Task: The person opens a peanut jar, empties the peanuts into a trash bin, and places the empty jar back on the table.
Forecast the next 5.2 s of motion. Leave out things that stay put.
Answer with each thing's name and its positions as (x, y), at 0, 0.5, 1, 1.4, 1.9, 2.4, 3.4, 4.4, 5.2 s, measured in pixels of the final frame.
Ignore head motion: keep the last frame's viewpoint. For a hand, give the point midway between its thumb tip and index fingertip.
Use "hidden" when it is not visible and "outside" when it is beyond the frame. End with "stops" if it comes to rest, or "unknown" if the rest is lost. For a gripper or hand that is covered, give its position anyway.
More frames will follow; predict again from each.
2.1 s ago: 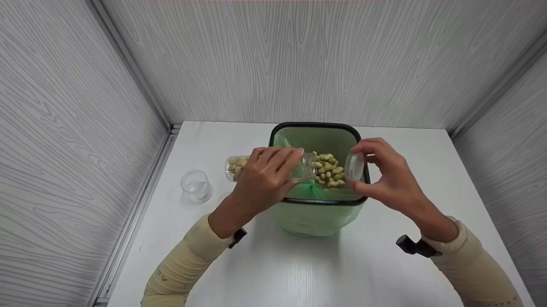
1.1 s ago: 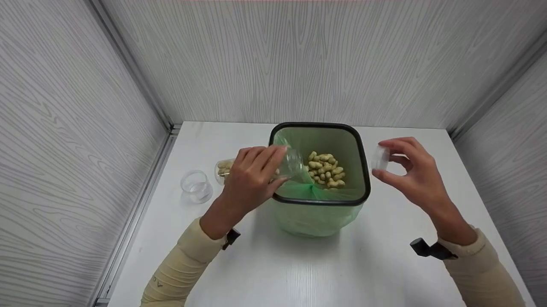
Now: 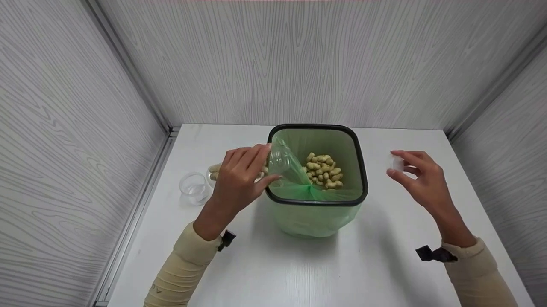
clear round jar lid: (397, 164) (405, 172) (405, 181) (403, 190) (404, 200) (402, 208) (402, 212) hidden (403, 213)
right hand: (386, 159) (393, 166) (394, 175) (392, 184) (393, 194) (393, 201) (395, 205) (393, 189) (384, 171)

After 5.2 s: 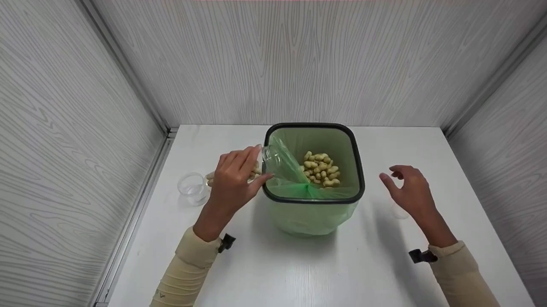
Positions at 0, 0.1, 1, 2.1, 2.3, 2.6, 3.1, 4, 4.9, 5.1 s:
tall clear plastic jar: (242, 170) (242, 169) (242, 169) (239, 166) (240, 164) (244, 159) (248, 151) (254, 145) stops
left hand: (263, 158) (264, 158) (264, 158) (266, 158) (268, 157) (272, 155) (275, 146) (285, 145) stops
right hand: (382, 169) (381, 168) (374, 163) (358, 161) (359, 161) stops

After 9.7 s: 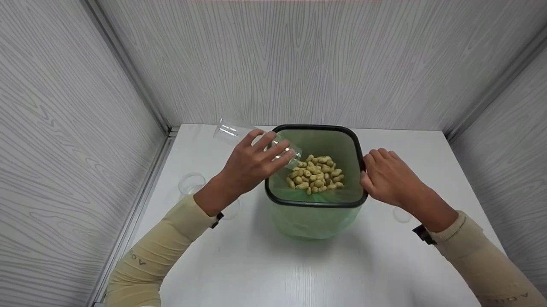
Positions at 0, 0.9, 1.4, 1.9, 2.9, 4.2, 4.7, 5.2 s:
tall clear plastic jar: (257, 143) (257, 143) (255, 146) (250, 147) (237, 147) (231, 164) (232, 170) (233, 174)
left hand: (284, 146) (282, 144) (276, 147) (264, 143) (237, 143) (230, 156) (229, 160) (230, 164)

